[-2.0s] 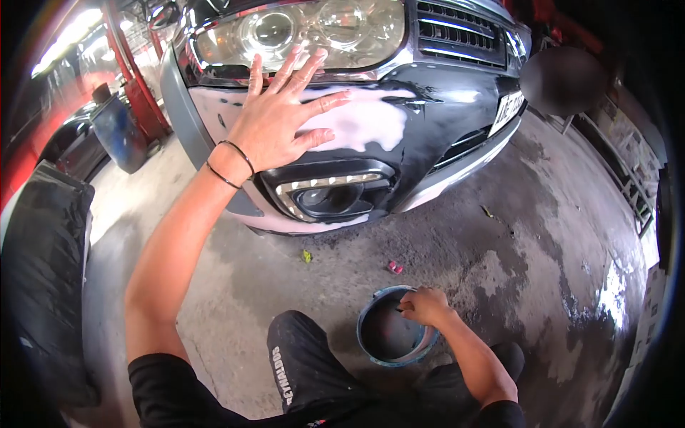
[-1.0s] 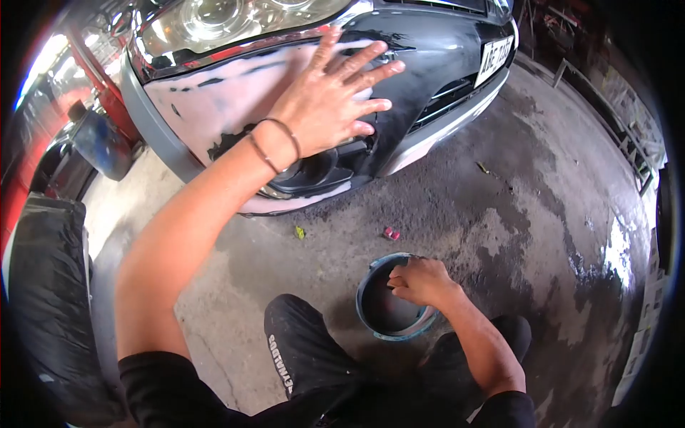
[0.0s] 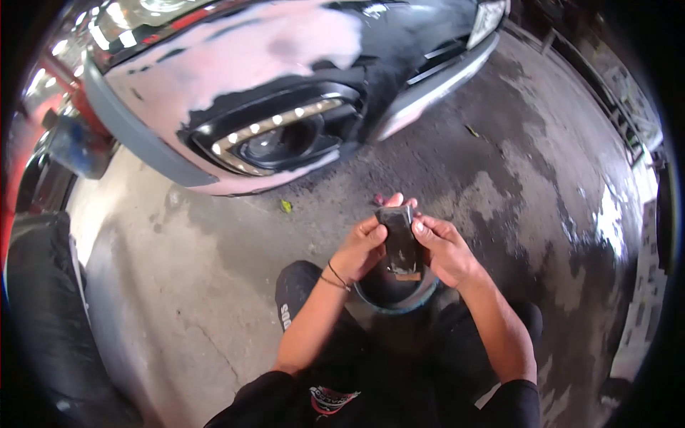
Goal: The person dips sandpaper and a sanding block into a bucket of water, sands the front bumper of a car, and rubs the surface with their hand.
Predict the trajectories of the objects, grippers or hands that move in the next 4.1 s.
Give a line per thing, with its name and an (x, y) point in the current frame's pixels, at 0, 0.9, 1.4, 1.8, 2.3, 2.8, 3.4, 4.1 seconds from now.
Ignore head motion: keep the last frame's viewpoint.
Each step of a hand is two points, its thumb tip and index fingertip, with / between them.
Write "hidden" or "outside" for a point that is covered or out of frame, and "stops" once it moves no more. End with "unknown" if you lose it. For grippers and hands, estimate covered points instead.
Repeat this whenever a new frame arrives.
wooden sanding block: (405, 262) (411, 156) (407, 72) (313, 51) (376, 40) (360, 50) (345, 71) (332, 54)
black sandpaper sheet: (399, 240) (419, 150) (429, 82) (329, 53) (387, 48) (374, 56) (361, 68) (347, 57)
left hand: (386, 227)/(399, 198) (404, 282)/(399, 276) (400, 104)/(430, 76) (297, 72)/(342, 55) (350, 56)/(395, 46) (335, 62)/(378, 59) (325, 80)/(370, 77) (306, 68)/(353, 63)
right hand: (417, 224)/(401, 228) (445, 224)/(445, 220) (406, 203)/(405, 202) (392, 209)/(391, 207) (405, 206)/(402, 202) (394, 202)/(391, 198) stops

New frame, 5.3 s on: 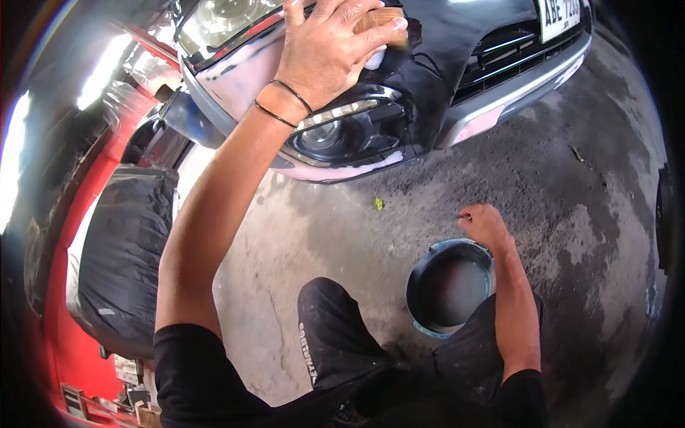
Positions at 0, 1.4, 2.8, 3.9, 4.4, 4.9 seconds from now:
wooden sanding block: (380, 27) (336, 43) (387, 35) (371, 283) (387, 85) (373, 60)
black sandpaper sheet: (399, 27) (358, 40) (394, 46) (371, 260) (405, 78) (396, 63)
left hand: (370, 50)/(403, 32) (334, 67)/(352, 49) (372, 64)/(398, 51) (347, 247)/(370, 211) (435, 267)/(428, 266) (432, 256)/(434, 259)
right hand: (462, 221)/(462, 213) (465, 220)/(465, 215) (459, 215)/(459, 208) (386, 238)/(356, 250) (406, 109)/(420, 78) (403, 79)/(386, 50)

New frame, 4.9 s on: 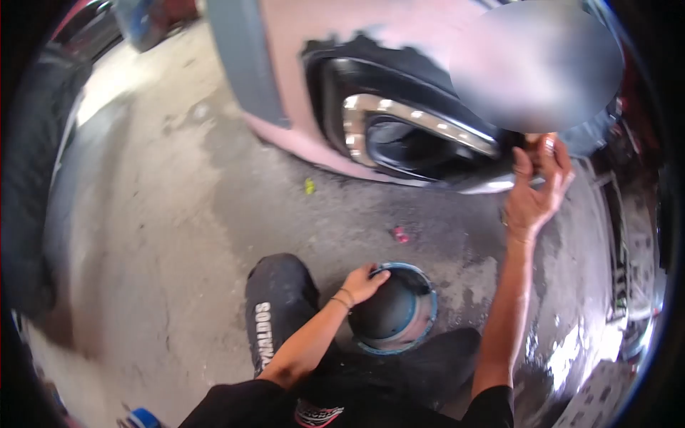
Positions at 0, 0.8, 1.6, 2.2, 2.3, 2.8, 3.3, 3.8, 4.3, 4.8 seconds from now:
wooden sanding block: (537, 140) (534, 139) (435, 30) hidden hidden hidden (393, 322) stops
black sandpaper sheet: (531, 143) (524, 128) (445, 40) (380, 296) (376, 305) (378, 287) (380, 265) (347, 271) (305, 39) (340, 53)
left hand: (385, 271)/(378, 270) (361, 275)/(356, 274) (362, 276)/(357, 274) (363, 277)/(357, 276) (363, 276)/(357, 275) (364, 274)/(357, 272) (378, 291)/(369, 266) (345, 261)/(353, 261) (303, 71)/(297, 48) (329, 79)/(329, 31)
right hand: (515, 151)/(541, 136) (521, 150)/(540, 129) (479, 89)/(463, 40) (397, 295)/(399, 279) (381, 308)/(382, 301) (377, 309)/(377, 303) (387, 257)/(387, 255) (364, 263)/(363, 257) (371, 272)/(372, 257) (378, 268)/(379, 253)

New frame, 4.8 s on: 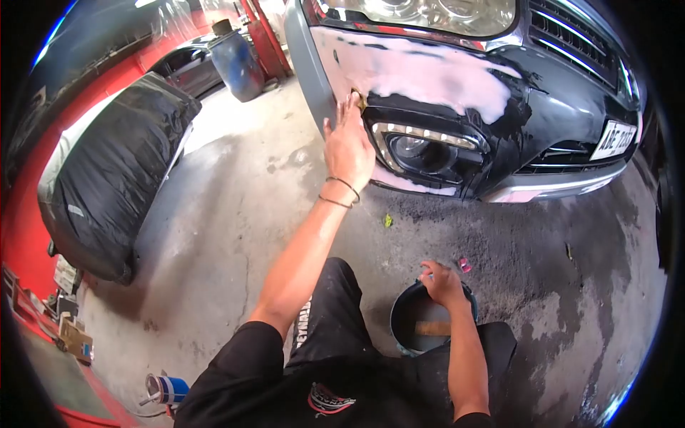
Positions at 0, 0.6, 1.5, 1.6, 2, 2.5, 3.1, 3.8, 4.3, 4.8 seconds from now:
black sandpaper sheet: (360, 102) (370, 82) (359, 83) (336, 77) (336, 68) (358, 83) (335, 73) (365, 89) (339, 84) (380, 94)
left hand: (356, 118)/(351, 90) (360, 103)/(358, 73) (360, 101)/(351, 75) (350, 95)/(343, 78) (346, 86)/(341, 70) (357, 103)/(349, 80) (343, 92)/(337, 73) (361, 117)/(352, 83) (346, 102)/(339, 81) (370, 121)/(367, 84)
right hand: (423, 276)/(425, 263) (437, 274)/(440, 261) (437, 273)/(440, 263) (436, 274)/(439, 264) (437, 275)/(440, 265) (433, 289)/(441, 269) stops

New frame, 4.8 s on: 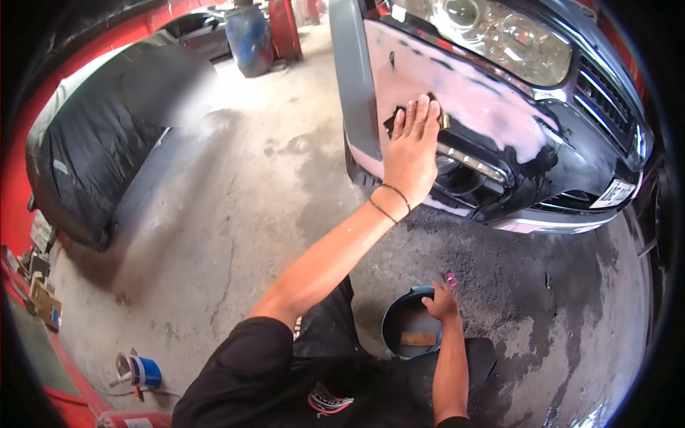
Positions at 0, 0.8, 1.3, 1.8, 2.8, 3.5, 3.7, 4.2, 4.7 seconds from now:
black sandpaper sheet: (435, 111) (493, 128) (460, 115) (434, 288) (459, 132) (381, 112) (397, 117) (379, 97) (399, 113)
left hand: (416, 134)/(426, 99) (480, 153)/(512, 147) (450, 138)/(489, 129) (425, 287)/(434, 273) (407, 298)/(407, 287) stops
right hand: (424, 299)/(433, 281) (422, 300)/(433, 283) (425, 294)/(434, 277) (427, 300)/(428, 289) (482, 159)/(448, 119) (383, 122)/(375, 100) (398, 130)/(385, 106) (380, 124)/(378, 91) (394, 135)/(390, 100)

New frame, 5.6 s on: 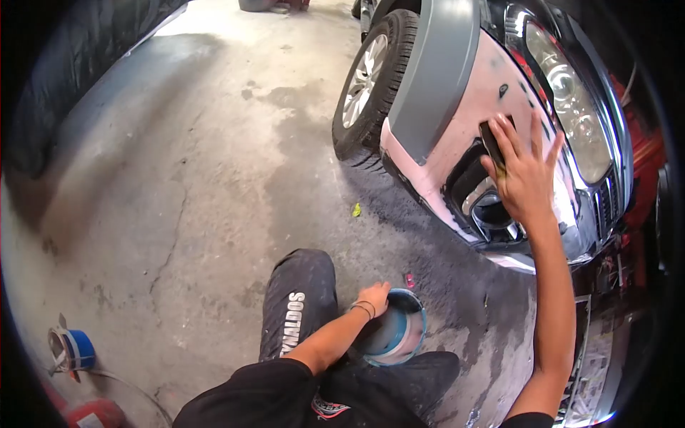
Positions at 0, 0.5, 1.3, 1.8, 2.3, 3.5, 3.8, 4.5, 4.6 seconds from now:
black sandpaper sheet: (496, 139) (488, 128) (523, 140) (512, 123) (508, 136) (522, 166) (502, 131) (552, 182) (549, 182)
right hand: (487, 159)/(495, 122) (481, 146)/(489, 113) (508, 167)/(505, 139) (488, 156)/(498, 114) (488, 161)/(490, 129) (502, 185)/(508, 152) (482, 163)/(488, 131) (525, 201)/(540, 167) (524, 203)/(539, 171)

